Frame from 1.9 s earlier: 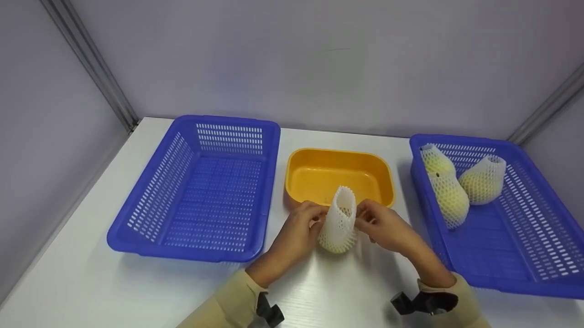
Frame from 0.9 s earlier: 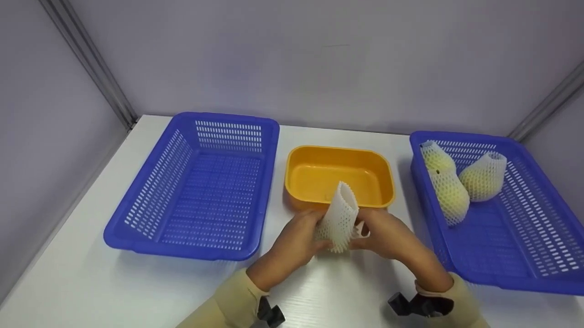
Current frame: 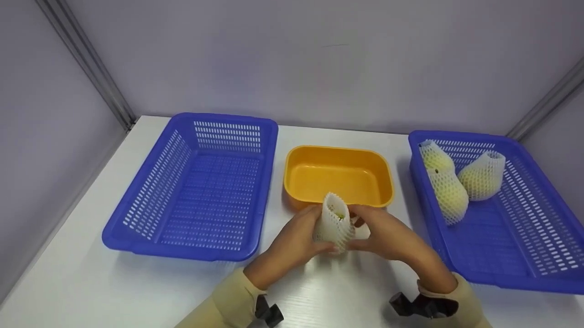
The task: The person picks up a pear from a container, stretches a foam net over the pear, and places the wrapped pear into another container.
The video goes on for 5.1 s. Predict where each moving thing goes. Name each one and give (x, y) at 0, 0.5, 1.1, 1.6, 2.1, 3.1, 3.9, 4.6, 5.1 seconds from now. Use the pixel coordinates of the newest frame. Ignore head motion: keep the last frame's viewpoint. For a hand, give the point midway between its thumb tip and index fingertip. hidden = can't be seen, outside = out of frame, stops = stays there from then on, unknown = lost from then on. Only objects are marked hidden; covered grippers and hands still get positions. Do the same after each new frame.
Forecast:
white foam net sleeve: (335, 223) (336, 224) (335, 225) (334, 230) (335, 232) (347, 198) (346, 186) stops
yellow pear: (334, 234) (335, 233) (334, 232) (334, 233) (335, 234) (346, 199) (345, 190) stops
left hand: (333, 227) (333, 228) (335, 223) (329, 228) (328, 231) (336, 200) (324, 185) (328, 187) (323, 185)
right hand: (343, 229) (341, 233) (343, 229) (342, 231) (341, 230) (358, 200) (365, 185) (357, 187) (360, 184)

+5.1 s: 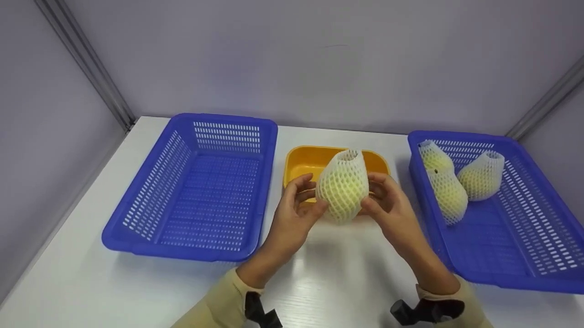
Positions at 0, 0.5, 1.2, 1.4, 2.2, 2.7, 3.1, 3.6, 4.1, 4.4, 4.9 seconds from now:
white foam net sleeve: (343, 186) (342, 185) (343, 185) (344, 185) (339, 185) (343, 191) (348, 199) (343, 202) (347, 199) stops
yellow pear: (343, 190) (342, 189) (342, 190) (344, 190) (339, 190) (343, 194) (346, 201) (343, 201) (346, 202) stops
left hand: (322, 185) (324, 187) (328, 189) (323, 187) (318, 185) (329, 191) (332, 197) (329, 199) (333, 196) stops
right hand: (359, 184) (361, 183) (357, 185) (360, 184) (357, 185) (348, 190) (348, 199) (345, 201) (350, 199) stops

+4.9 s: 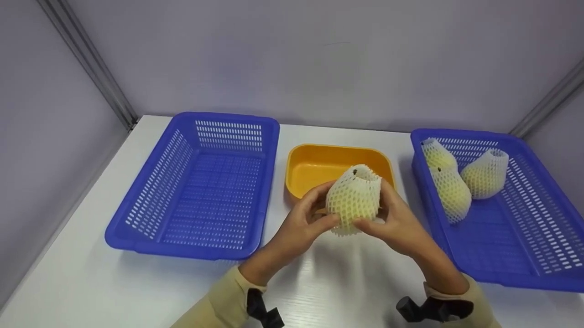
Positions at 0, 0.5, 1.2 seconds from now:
white foam net sleeve: (353, 200) (355, 200) (408, 188)
yellow pear: (352, 202) (354, 203) (407, 191)
left hand: (339, 196) (338, 195) (357, 219)
right hand: (356, 197) (356, 198) (402, 184)

